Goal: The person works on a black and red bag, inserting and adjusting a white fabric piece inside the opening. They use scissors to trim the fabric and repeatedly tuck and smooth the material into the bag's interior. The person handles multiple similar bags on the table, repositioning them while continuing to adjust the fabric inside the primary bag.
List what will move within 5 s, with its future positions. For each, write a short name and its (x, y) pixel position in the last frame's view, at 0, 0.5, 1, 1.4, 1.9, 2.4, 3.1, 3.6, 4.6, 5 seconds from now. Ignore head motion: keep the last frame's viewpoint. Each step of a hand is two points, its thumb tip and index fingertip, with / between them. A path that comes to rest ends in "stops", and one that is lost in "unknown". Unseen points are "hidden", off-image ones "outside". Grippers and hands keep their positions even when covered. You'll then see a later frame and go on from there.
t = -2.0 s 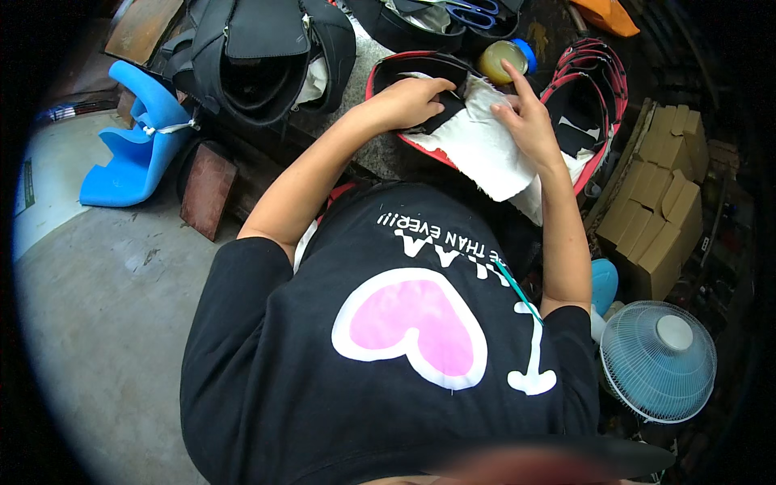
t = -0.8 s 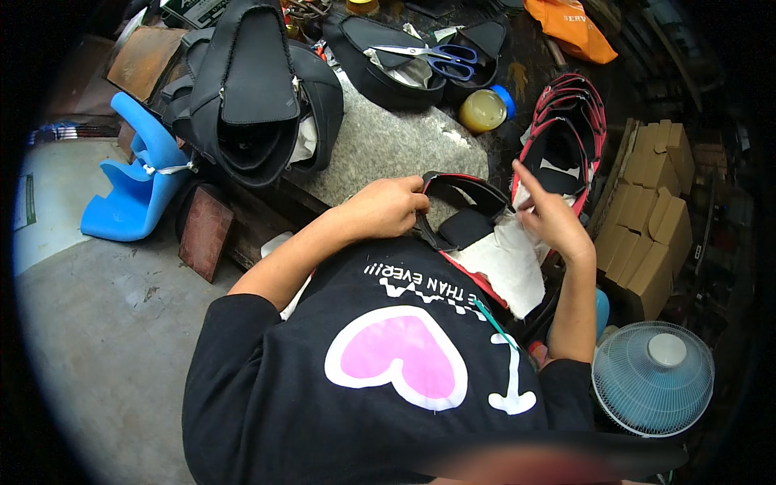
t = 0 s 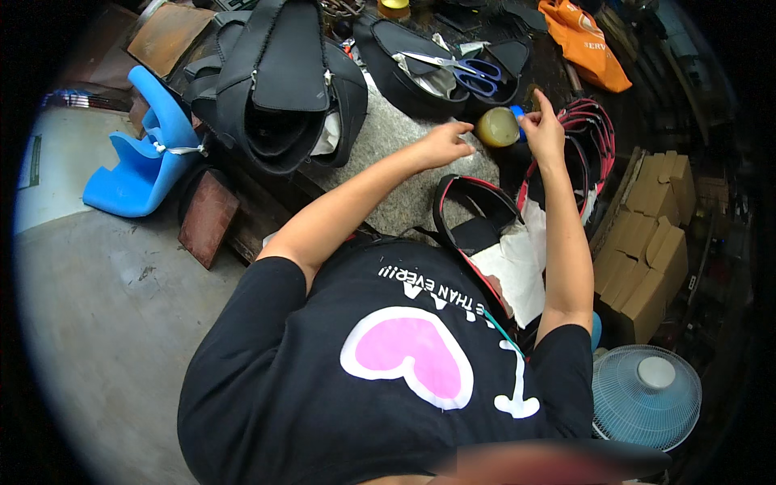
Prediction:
black and red fabric shell with white lining: (491, 249) (491, 249) (491, 249) (491, 249) (491, 249) (491, 249) (491, 249) (491, 249) (532, 265) (516, 254)
black and red fabric shell with white lining: (498, 70) (498, 70) (498, 70) (498, 70) (498, 70) (498, 70) (474, 65) (456, 120) (441, 176) (448, 175)
black fabric shell with white lining: (410, 70) (410, 70) (398, 61) (399, 62) (401, 66) (405, 68) (398, 86) stops
blue-handled scissors: (461, 69) (461, 69) (448, 75) (545, 79) (530, 97) (534, 88) hidden hidden (534, 118) (534, 118)
left hand: (472, 150)/(474, 127) (470, 126)/(474, 104) (437, 113)/(432, 107) (424, 114)/(425, 103) (425, 115)/(446, 91) (431, 119)/(456, 100) (436, 78)/(446, 51) (400, 86)/(412, 34) (402, 147)/(405, 139) (437, 177)/(437, 141)
right hand: (523, 115)/(537, 89) (503, 109)/(520, 71) (464, 94)/(458, 54) (539, 82)/(554, 68) (534, 94)/(543, 83) (537, 97)/(550, 79) (498, 60)/(511, 27) (553, 85)/(563, 56) (576, 204)/(607, 176) (480, 177)/(496, 124)

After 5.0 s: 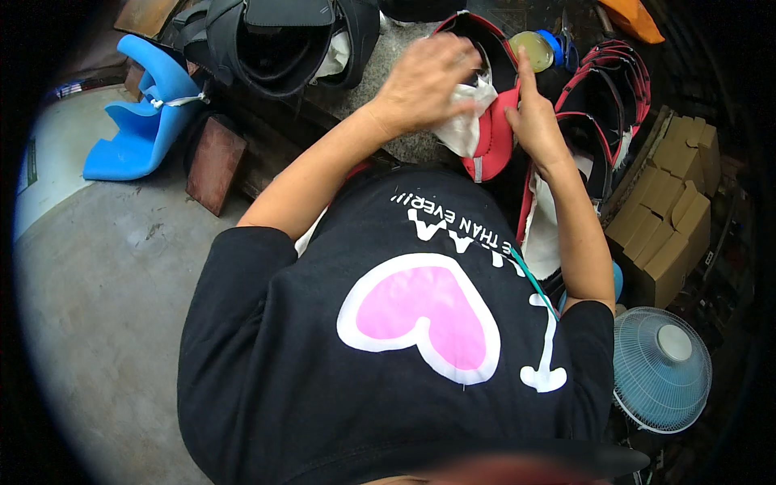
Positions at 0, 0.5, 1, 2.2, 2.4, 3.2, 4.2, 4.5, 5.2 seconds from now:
black and red fabric shell with white lining: (475, 99) (464, 94) (459, 98) (466, 102) (465, 101) stops
left hand: (462, 100)/(462, 62) (501, 226)/(522, 203) (460, 111)/(472, 89) (472, 107)/(475, 80) (470, 107)/(475, 80) (487, 93)/(490, 88) (483, 83)/(480, 76) (483, 98)/(482, 87) (469, 78)/(471, 73)
right hand: (510, 104)/(527, 48) (511, 100)/(525, 47) (477, 105)/(488, 47) (498, 92)/(493, 57) (508, 90)/(509, 61) (510, 96)/(527, 49) (504, 96)/(523, 49) (494, 90)/(521, 44) (494, 84)/(489, 45)

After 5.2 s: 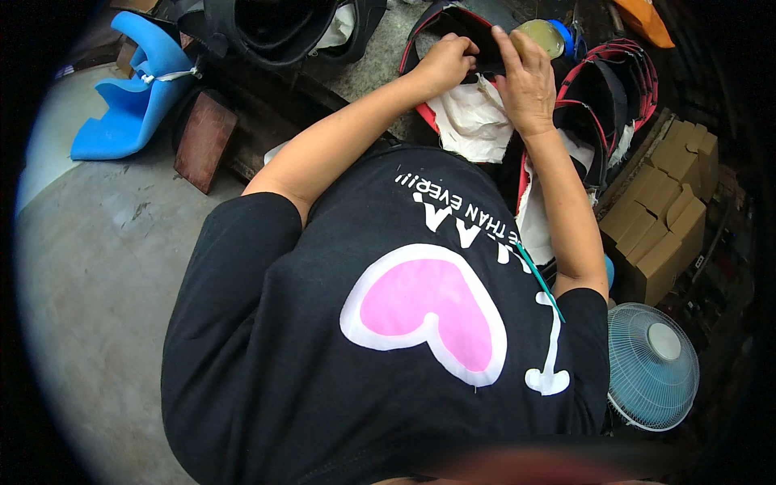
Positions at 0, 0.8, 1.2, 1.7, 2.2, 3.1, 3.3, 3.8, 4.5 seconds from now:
left hand: (474, 60)/(476, 56) (476, 79)/(485, 65) (490, 79)/(493, 69) (494, 69)/(492, 62) (482, 75)/(485, 71) (479, 85)/(472, 82) (476, 82)/(473, 76) stops
right hand: (499, 67)/(499, 28) (496, 64)/(505, 46) (491, 86)/(507, 72) (519, 74)/(531, 58) (496, 104)/(493, 89) (493, 106)/(498, 86) (496, 106)/(501, 89) (489, 82)/(497, 71) (479, 89)/(495, 53)

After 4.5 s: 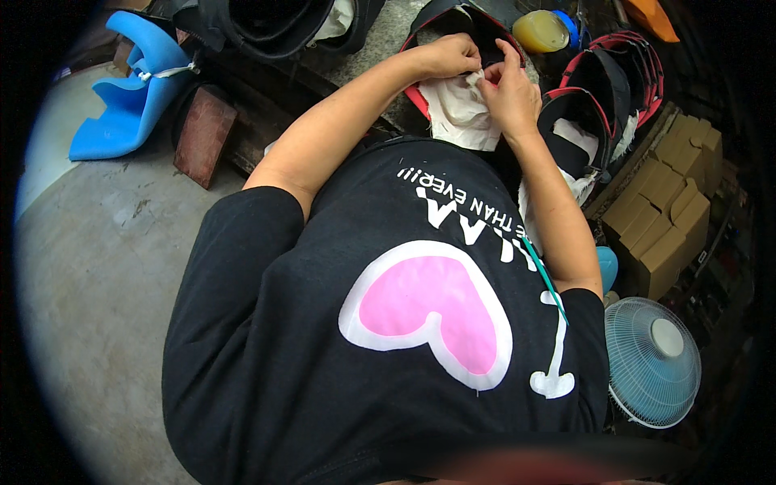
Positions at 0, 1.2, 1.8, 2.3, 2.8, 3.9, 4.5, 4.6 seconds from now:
left hand: (478, 69)/(472, 66) (475, 70)/(467, 64) (477, 75)/(466, 67) (479, 69)/(461, 63) (465, 68)/(461, 60) (471, 54)/(475, 48) (472, 72)/(482, 66) (477, 72)/(485, 67)
right hand: (482, 79)/(498, 43) (490, 81)/(499, 56) (490, 79)/(499, 59) (493, 80)/(500, 64) (493, 83)/(498, 66) (477, 79)/(495, 63) (500, 54)/(500, 46) (501, 53)/(501, 44)

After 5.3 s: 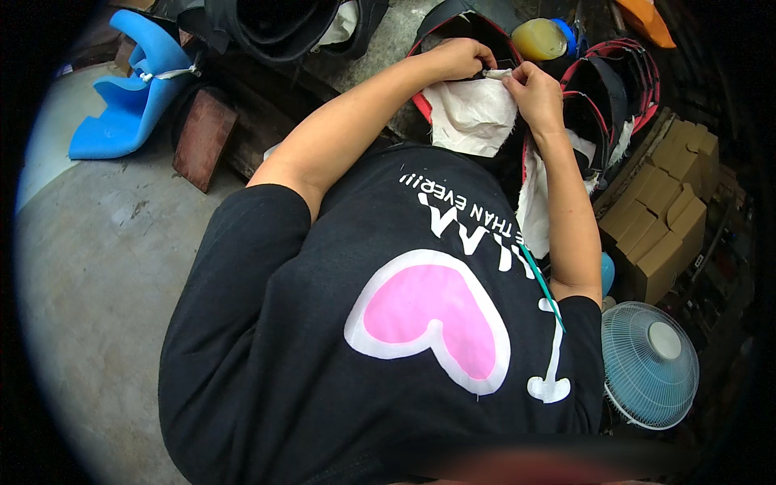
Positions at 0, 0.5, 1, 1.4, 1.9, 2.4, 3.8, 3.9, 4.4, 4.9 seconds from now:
left hand: (479, 68)/(491, 66) (490, 78)/(489, 65) (499, 76)/(495, 68) (497, 71)/(498, 64) (494, 79)/(489, 57) (495, 78)/(491, 69) (487, 80)/(487, 78) (484, 81)/(488, 78) (477, 86)/(489, 80) (476, 88)/(493, 87)
right hand: (502, 76)/(514, 75) (506, 74)/(517, 63) (511, 74)/(523, 58) (515, 68)/(529, 56) (517, 76)/(519, 58) (506, 105)/(502, 97) (502, 106)/(496, 98) (506, 102)/(500, 92) (523, 89)/(514, 68) (514, 95)/(505, 82)

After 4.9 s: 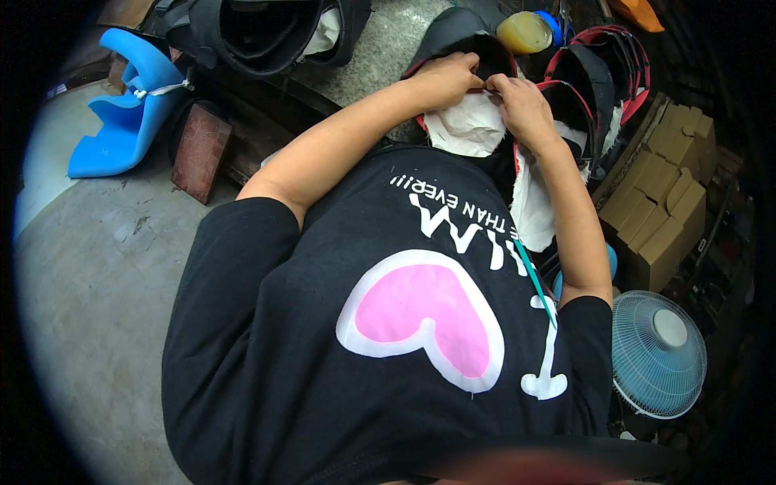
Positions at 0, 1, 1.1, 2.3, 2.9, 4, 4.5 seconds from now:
black and red fabric shell with white lining: (460, 82) (477, 76) (463, 63) (463, 63) (463, 63) (431, 74) (436, 76)
blue-handled scissors: (566, 28) (566, 28) (566, 28) hidden hidden (541, 3) (562, 0)
yellow glue jar with blue rim: (529, 32) (529, 32) (529, 32) (536, 35) (544, 31) (530, 35) (530, 35)
left hand: (466, 86)/(483, 85) (475, 47)/(482, 41) (474, 38)/(479, 31) (529, 54)/outside (533, 49)/(550, 5) (397, 43)/(409, 28) (454, 78)/(451, 62)
right hand: (504, 91)/(494, 79) (577, 17)/(573, 6) (573, 13)/(568, 3) (537, 18)/outside (561, 2)/outside outside outside

